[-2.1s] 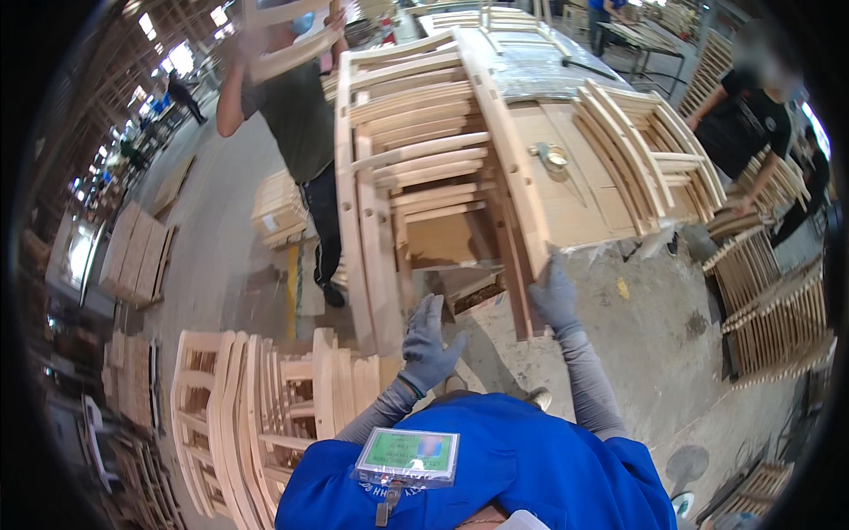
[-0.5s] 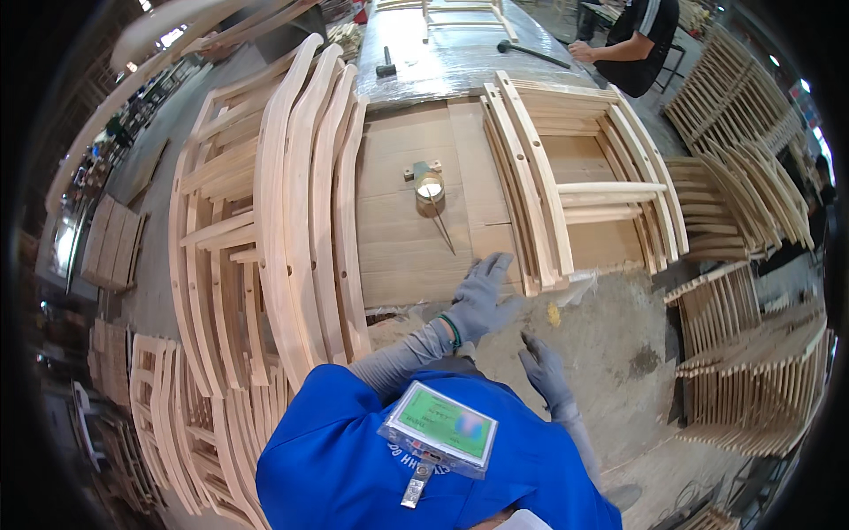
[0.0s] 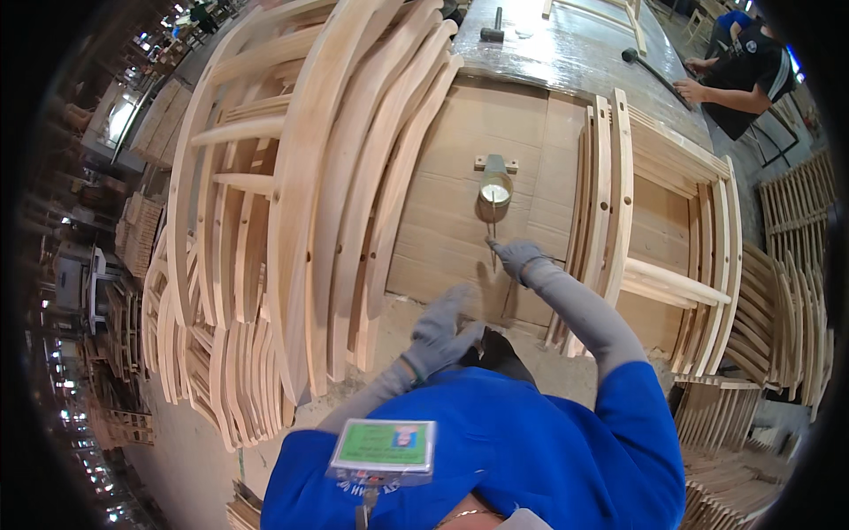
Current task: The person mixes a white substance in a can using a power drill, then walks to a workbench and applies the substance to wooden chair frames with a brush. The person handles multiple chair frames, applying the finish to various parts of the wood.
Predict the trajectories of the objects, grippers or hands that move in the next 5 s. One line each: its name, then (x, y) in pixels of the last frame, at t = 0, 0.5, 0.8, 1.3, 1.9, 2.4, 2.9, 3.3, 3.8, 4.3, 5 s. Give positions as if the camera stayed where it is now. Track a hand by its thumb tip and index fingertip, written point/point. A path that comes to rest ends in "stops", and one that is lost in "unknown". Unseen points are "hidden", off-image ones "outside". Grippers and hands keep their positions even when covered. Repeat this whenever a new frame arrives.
glue can with flat green tab: (495, 196) (495, 196) (495, 196) (491, 202) (347, 318) (235, 357) (227, 374) (210, 331) (209, 317) (204, 336) (224, 333)
thin wooden glue brush: (494, 233) (499, 174) (501, 144) hidden hidden (336, 245) (310, 233) (255, 260) (171, 310) (184, 337) (168, 327)
left hand: (478, 326)/(464, 286) (435, 341)/(406, 315) (421, 345)/(389, 324) (432, 332)/(404, 310) (298, 291)/(383, 242) (206, 357)/(223, 330) (199, 382)/(211, 351) (180, 352)/(192, 312) (191, 329)/(203, 297) (187, 352)/(197, 312) (202, 341)/(212, 312)
right hand: (507, 261)/(492, 242) (490, 191)/(486, 184) (497, 152)/(492, 146) (500, 164)/(496, 160) (374, 133)/(367, 122) (306, 254)/(346, 195) (277, 245)/(321, 196) (274, 173)/(268, 155) (186, 313)/(173, 307) (193, 337)/(193, 327) (187, 333)/(177, 324)

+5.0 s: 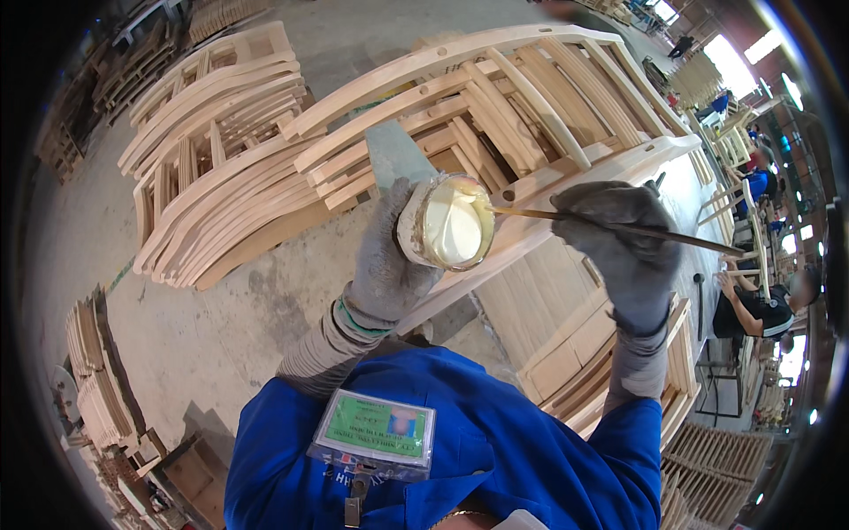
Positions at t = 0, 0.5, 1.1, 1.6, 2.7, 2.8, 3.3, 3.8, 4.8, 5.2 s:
glue can with flat green tab: (447, 221) (427, 204) (457, 208) (404, 197) (354, 130) (358, 127) (348, 106) (345, 91) (365, 77) (345, 47)
thin wooden glue brush: (610, 227) (522, 295) (547, 291) (591, 222) (621, 219) (616, 222) (611, 230) (615, 217) (496, 101) (366, 89)
left hand: (386, 189)/(432, 178) (437, 228)/(379, 192) (476, 245)/(404, 182) (423, 231)/(361, 168) (328, 93)/(374, 104) (332, 88)/(378, 100) (337, 81)/(363, 84) (335, 57)/(372, 73) (342, 45)/(383, 57) (333, 56)/(334, 30)
right hand: (567, 233)/(575, 213) (531, 320)/(536, 309) (544, 297)/(557, 289) (609, 228)/(599, 216) (605, 198)/(606, 214) (602, 200)/(602, 214) (591, 213)/(596, 217) (600, 196)/(600, 212) (503, 90)/(513, 97) (351, 90)/(362, 81)

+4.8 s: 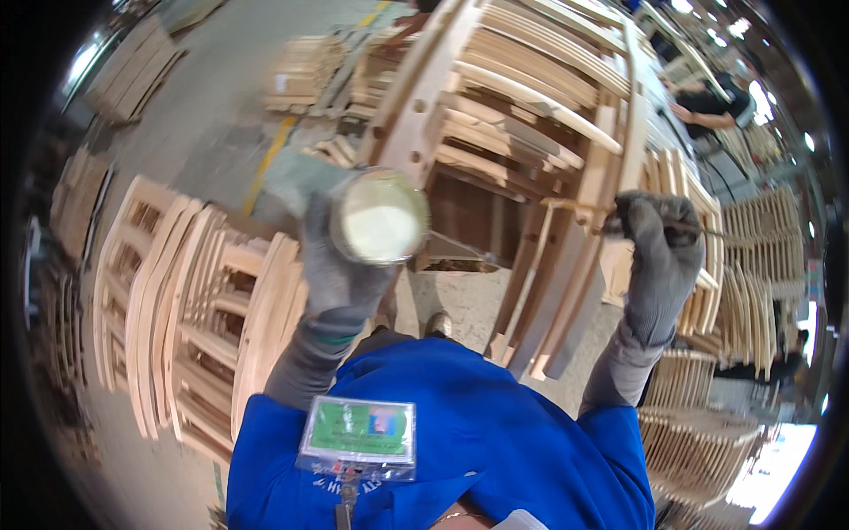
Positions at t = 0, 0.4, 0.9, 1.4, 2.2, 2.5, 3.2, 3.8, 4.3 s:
glue can with flat green tab: (379, 217) (351, 220) (346, 219) (328, 220) (279, 226) (267, 218) (295, 201) (338, 173) (350, 163)
thin wooden glue brush: (630, 219) (495, 285) (477, 301) (451, 75) (436, 53) (435, 51) (427, 51) (458, 183) (475, 245)
left hand: (306, 199)/(366, 172) (349, 244)/(291, 197) (314, 257)/(301, 193) (261, 222)/(314, 187) (293, 247)/(257, 211) (271, 238)/(248, 203) (234, 205)/(276, 170) (270, 185)/(307, 140) (277, 175)/(324, 126)
right hand: (637, 208)/(638, 203) (451, 285)/(467, 271) (472, 312)/(488, 291) (461, 55)/(459, 56) (421, 74)/(415, 71) (415, 76)/(419, 73) (408, 68)/(419, 65) (446, 206)/(449, 175) (455, 266)/(469, 240)

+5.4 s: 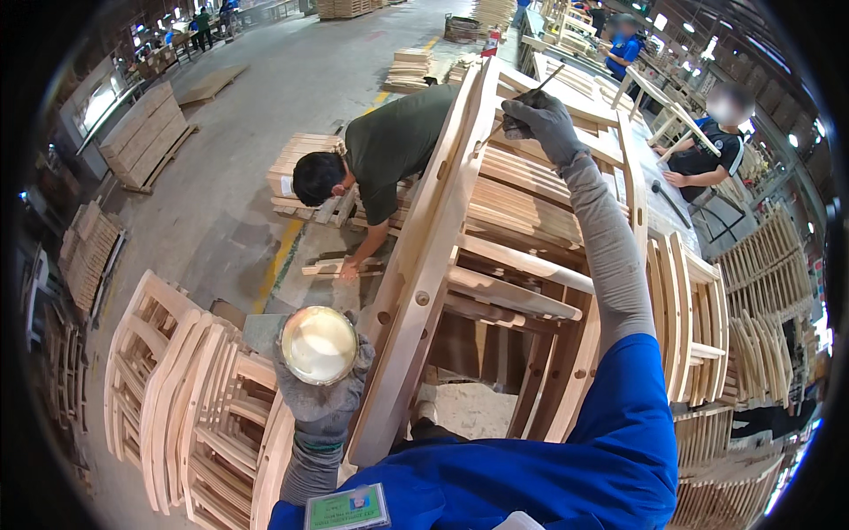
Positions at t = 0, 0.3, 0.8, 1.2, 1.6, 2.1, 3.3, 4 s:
glue can with flat green tab: (318, 346) (320, 345) (315, 347) (334, 332) (381, 346) (448, 349) (405, 342) (385, 343)
thin wooden glue brush: (521, 105) (514, 107) (512, 114) (540, 117) (518, 344) (532, 327) (656, 177) (675, 177)
left hand: (276, 340)/(313, 311) (274, 341)/(308, 312) (273, 342)/(304, 313) (288, 339)/(325, 303) (358, 383)/(333, 313) (388, 333)/(443, 316) (357, 325)/(402, 305) (330, 330)/(378, 307)
right hand: (508, 102)/(509, 109) (500, 107)/(506, 110) (491, 124)/(494, 125) (531, 120)/(525, 116) (486, 361)/(490, 343) (553, 320)/(535, 315) (644, 180)/(652, 180) (648, 201)/(655, 199)

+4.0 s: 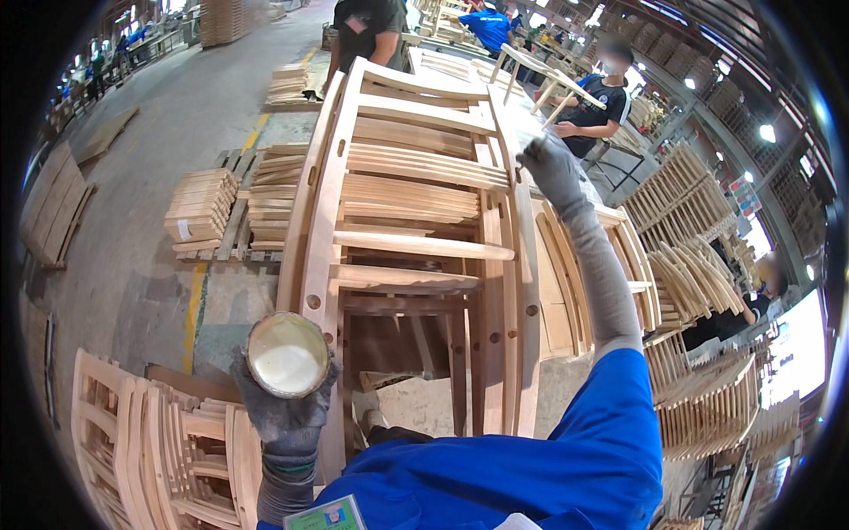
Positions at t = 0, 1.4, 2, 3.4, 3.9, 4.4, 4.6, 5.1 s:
glue can with flat green tab: (287, 355) (607, 424) (658, 364) (655, 282) (653, 271) (641, 267) (640, 268) (621, 278)
thin wooden glue brush: (544, 130) (675, 460) (684, 461) (687, 271) (675, 263) (661, 268) (660, 270) (633, 240)
left hand: (233, 354)/(271, 321) (601, 414)/(615, 406) (654, 350)/(663, 350) (660, 282)/(646, 273) (655, 274)/(644, 263) (638, 272)/(628, 259) (638, 270)/(625, 260) (620, 283)/(609, 270)
right hand: (520, 158)/(527, 155) (674, 456)/(676, 452) (685, 454)/(685, 452) (684, 275)/(685, 269) (670, 268)/(671, 262) (668, 268)/(669, 263) (666, 271)/(666, 265) (640, 241)/(637, 237)

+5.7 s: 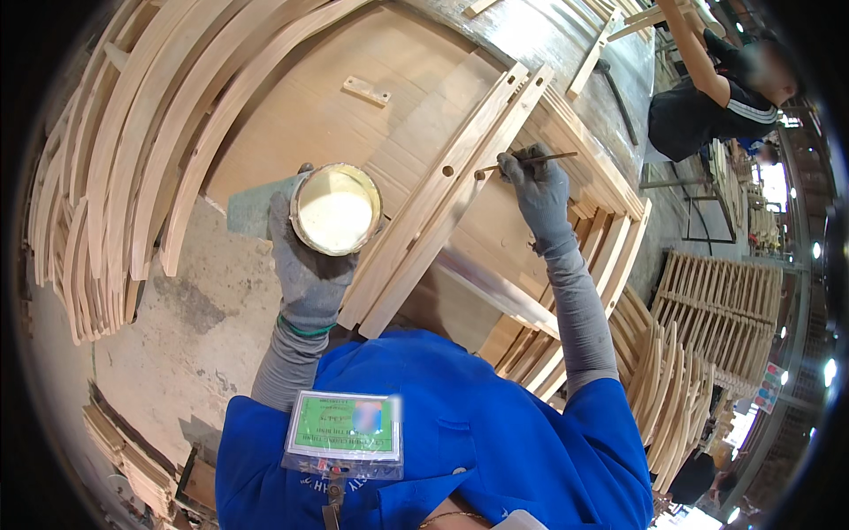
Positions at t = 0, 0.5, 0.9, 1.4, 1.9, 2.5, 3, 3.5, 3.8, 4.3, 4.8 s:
glue can with flat green tab: (336, 209) (351, 217) (458, 247) (507, 284) (521, 302) (484, 295) (482, 291) (499, 280) (520, 255) (526, 208) (497, 162)
thin wooden glue brush: (528, 162) (523, 160) (601, 315) (567, 382) (631, 362) (639, 302) (642, 306) (643, 309) (664, 334) (636, 245) (556, 149)
left hand: (277, 208)/(314, 175) (287, 209)/(332, 173) (421, 242)/(434, 186) (453, 288)/(471, 215) (485, 297)/(514, 259) (464, 289)/(486, 256) (461, 281)/(486, 251) (460, 267)/(503, 238) (473, 228)/(514, 203) (481, 179)/(512, 158) (453, 134)/(492, 131)
right hand: (502, 162)/(512, 163) (499, 164)/(508, 160) (580, 310)/(594, 296) (568, 410)/(587, 405) (628, 360)/(633, 356) (634, 298)/(630, 301) (636, 299)/(632, 304) (641, 304)/(638, 303) (651, 334)/(668, 325) (619, 246)/(626, 230) (586, 136)/(572, 136)

